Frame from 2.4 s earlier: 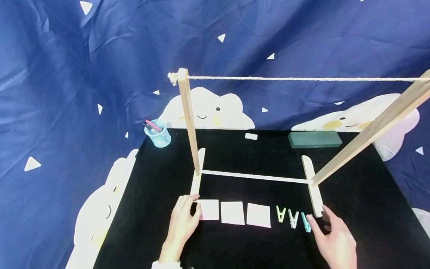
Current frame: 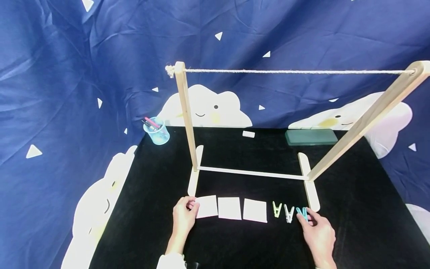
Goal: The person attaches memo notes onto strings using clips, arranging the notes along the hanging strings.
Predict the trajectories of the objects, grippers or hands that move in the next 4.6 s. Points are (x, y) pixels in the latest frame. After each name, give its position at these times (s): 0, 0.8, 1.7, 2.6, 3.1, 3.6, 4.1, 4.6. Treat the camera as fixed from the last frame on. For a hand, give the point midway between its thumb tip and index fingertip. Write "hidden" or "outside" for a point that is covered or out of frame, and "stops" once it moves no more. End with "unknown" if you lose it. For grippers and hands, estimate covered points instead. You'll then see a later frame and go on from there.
pink memo note: (206, 206) (204, 194) (222, 174) (227, 171) (229, 153) (232, 135) (233, 120) (233, 112)
blue clothespin: (303, 214) (306, 209) (300, 196) (290, 190) (292, 181) (292, 162) (287, 146) (285, 129)
left hand: (202, 201) (200, 191) (218, 169) (223, 164) (224, 146) (225, 127) (225, 112) (224, 104)
right hand: (307, 211) (312, 208) (303, 192) (297, 185) (300, 176) (302, 155) (297, 139) (296, 121)

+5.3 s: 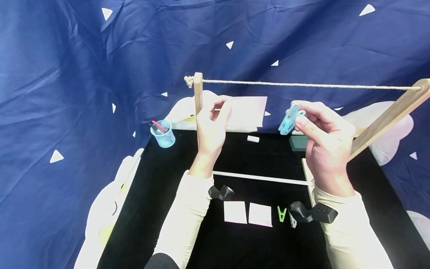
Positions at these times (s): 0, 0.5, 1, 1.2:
blue clothespin: (290, 120) (282, 102) (271, 79) (266, 72)
right hand: (299, 110) (292, 92) (281, 68) (276, 61)

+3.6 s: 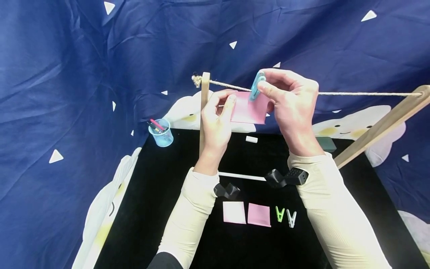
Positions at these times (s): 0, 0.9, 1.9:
right hand: (264, 79) (263, 79) (268, 69)

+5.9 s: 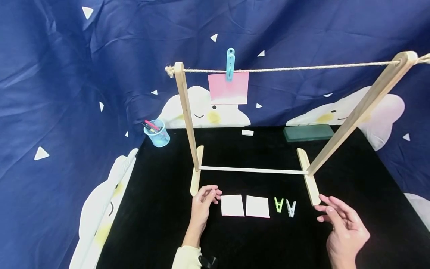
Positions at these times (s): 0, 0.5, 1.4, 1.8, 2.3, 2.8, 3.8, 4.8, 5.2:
left hand: (221, 189) (223, 192) (227, 197) (227, 196) (228, 195) stops
right hand: (333, 201) (313, 200) (302, 201) (298, 200) stops

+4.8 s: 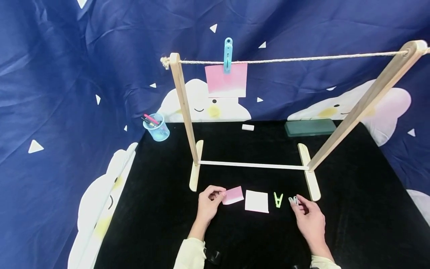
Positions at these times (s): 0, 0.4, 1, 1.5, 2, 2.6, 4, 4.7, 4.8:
pink memo note: (232, 196) (232, 196) (235, 192) (243, 180) (256, 173) (268, 154) (277, 112) (277, 108) (278, 108)
grey clothespin: (294, 201) (293, 202) (292, 203) (295, 199) (301, 192) (309, 177) (333, 113) (325, 75) (323, 71)
left hand: (231, 192) (230, 193) (233, 187) (242, 174) (255, 164) (266, 143) (274, 102) (275, 96) (276, 95)
right hand: (300, 199) (297, 198) (295, 197) (299, 195) (305, 190) (314, 176) (343, 101) (338, 60) (335, 55)

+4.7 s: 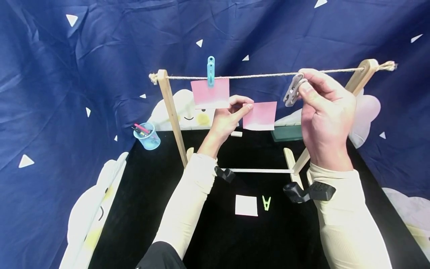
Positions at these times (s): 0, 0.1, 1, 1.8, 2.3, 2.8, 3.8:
pink memo note: (259, 116) (260, 116) (261, 106) (262, 103) (260, 102) stops
grey clothespin: (294, 90) (292, 86) (282, 69) (270, 62) (269, 66) (265, 71) (264, 75)
left hand: (257, 105) (258, 105) (256, 96) (257, 91) (256, 89) stops
right hand: (304, 76) (302, 72) (290, 55) (278, 49) (276, 55) (272, 59) (269, 65)

